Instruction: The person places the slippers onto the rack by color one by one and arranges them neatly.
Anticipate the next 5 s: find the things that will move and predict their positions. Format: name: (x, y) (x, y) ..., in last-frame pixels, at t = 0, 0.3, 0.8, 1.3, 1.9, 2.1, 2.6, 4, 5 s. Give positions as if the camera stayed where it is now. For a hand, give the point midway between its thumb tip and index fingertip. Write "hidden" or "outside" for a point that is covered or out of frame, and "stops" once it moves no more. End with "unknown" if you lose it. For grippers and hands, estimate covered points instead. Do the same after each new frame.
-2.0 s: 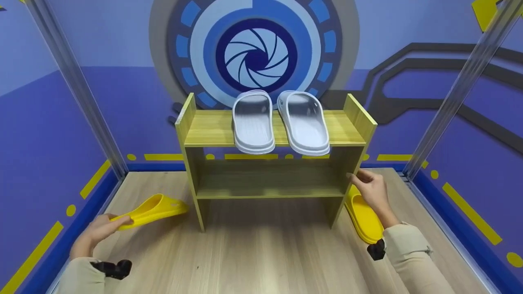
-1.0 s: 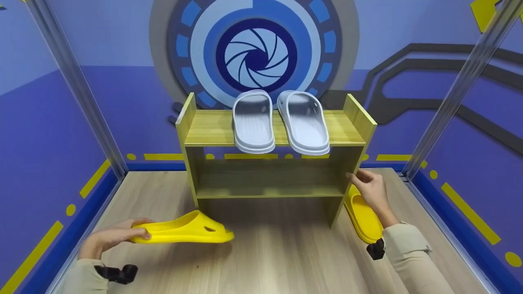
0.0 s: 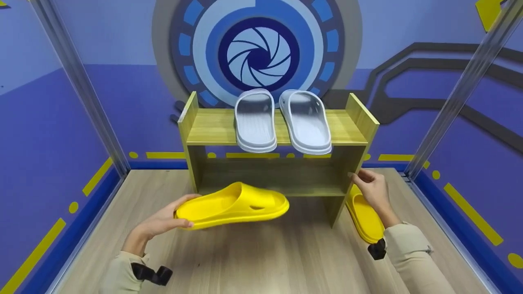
yellow slipper: (231, 207) (236, 197) (237, 184) (238, 179) (245, 179) stops
left hand: (202, 212) (211, 206) (218, 199) (226, 197) (239, 201) (243, 198) (246, 196) (201, 175) (201, 178)
right hand: (353, 174) (353, 174) (353, 173) (353, 174) (353, 174) (353, 174) (353, 174) (353, 174) (367, 185)

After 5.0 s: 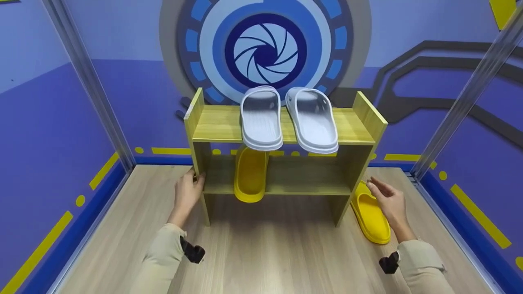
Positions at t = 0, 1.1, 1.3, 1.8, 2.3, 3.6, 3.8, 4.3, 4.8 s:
yellow slipper: (371, 213) (370, 211) (369, 210) (369, 209) (368, 208) (375, 212) (378, 214) (383, 224) (381, 236)
right hand: (373, 184) (381, 226) (380, 228) (379, 229) (378, 227) (392, 226) (398, 226) (406, 230) (407, 238)

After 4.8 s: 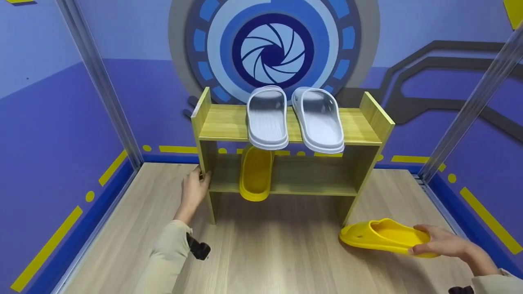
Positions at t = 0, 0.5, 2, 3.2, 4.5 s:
yellow slipper: (387, 238) (361, 239) (330, 206) (321, 180) (305, 175)
right hand: (413, 241) (387, 241) (360, 217) (339, 201) (316, 196)

